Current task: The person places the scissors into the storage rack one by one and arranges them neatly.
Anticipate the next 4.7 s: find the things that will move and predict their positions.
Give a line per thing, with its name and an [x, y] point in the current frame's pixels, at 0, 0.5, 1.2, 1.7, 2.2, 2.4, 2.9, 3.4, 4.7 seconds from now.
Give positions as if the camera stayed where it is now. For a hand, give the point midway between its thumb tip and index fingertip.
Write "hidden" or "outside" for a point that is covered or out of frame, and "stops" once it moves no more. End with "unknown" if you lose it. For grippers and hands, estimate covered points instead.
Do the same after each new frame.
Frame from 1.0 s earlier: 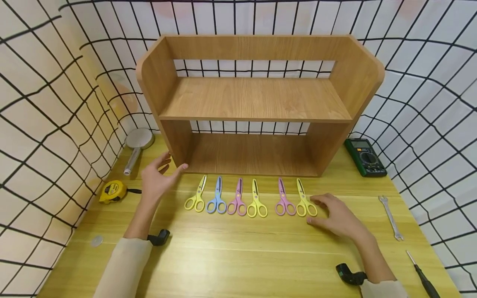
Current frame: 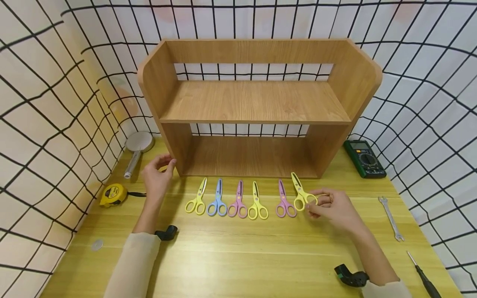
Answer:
yellow craft scissors: [302, 195] [267, 151] [197, 100] [187, 102] stops
pink craft scissors: [284, 201] [284, 201] [284, 201] [284, 201] [284, 201] [284, 201] [284, 201] [284, 201] [276, 178]
right hand: [309, 200] [277, 159] [202, 104] [192, 111] [214, 114] [235, 129] [282, 183] [296, 206] [286, 187]

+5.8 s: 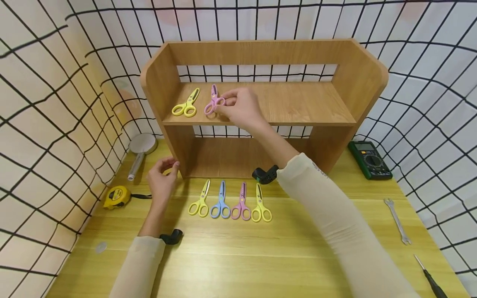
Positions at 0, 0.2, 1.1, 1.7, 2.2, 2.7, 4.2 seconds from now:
yellow craft scissors: [260, 205] [260, 205] [260, 205] [260, 205] [260, 205] [262, 204] [239, 101]
right hand: [220, 105] [217, 108] [240, 123] [271, 186] [268, 208] [268, 214] [246, 106]

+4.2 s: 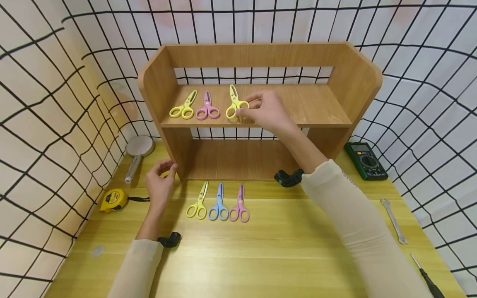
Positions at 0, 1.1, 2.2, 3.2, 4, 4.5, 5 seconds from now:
pink craft scissors: [240, 205] [240, 205] [240, 205] [247, 203] [271, 147] [264, 104] [258, 105]
right hand: [243, 108] [262, 132] [246, 209] [254, 209] [283, 156] [273, 108] [265, 111]

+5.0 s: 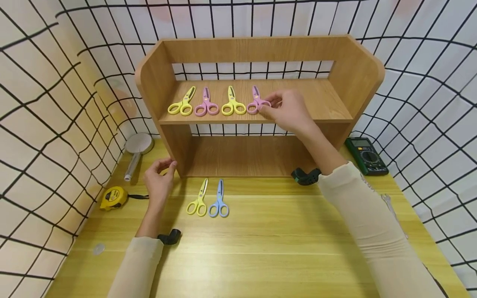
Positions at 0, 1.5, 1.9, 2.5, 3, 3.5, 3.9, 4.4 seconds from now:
blue craft scissors: [220, 200] [220, 200] [220, 200] [220, 201] [226, 197] [250, 165] [285, 106] [285, 98]
right hand: [264, 107] [234, 197] [226, 204] [225, 211] [233, 202] [260, 174] [293, 115] [291, 103]

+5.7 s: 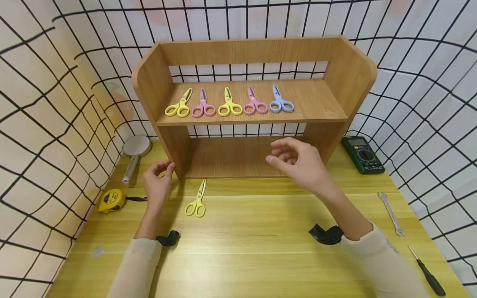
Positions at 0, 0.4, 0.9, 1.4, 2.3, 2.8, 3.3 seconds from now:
yellow craft scissors: [199, 200] [199, 200] [199, 200] [199, 200] [207, 199] [256, 150] [307, 95]
right hand: [272, 153] [235, 185] [212, 202] [203, 211] [217, 202] [269, 159] [317, 101]

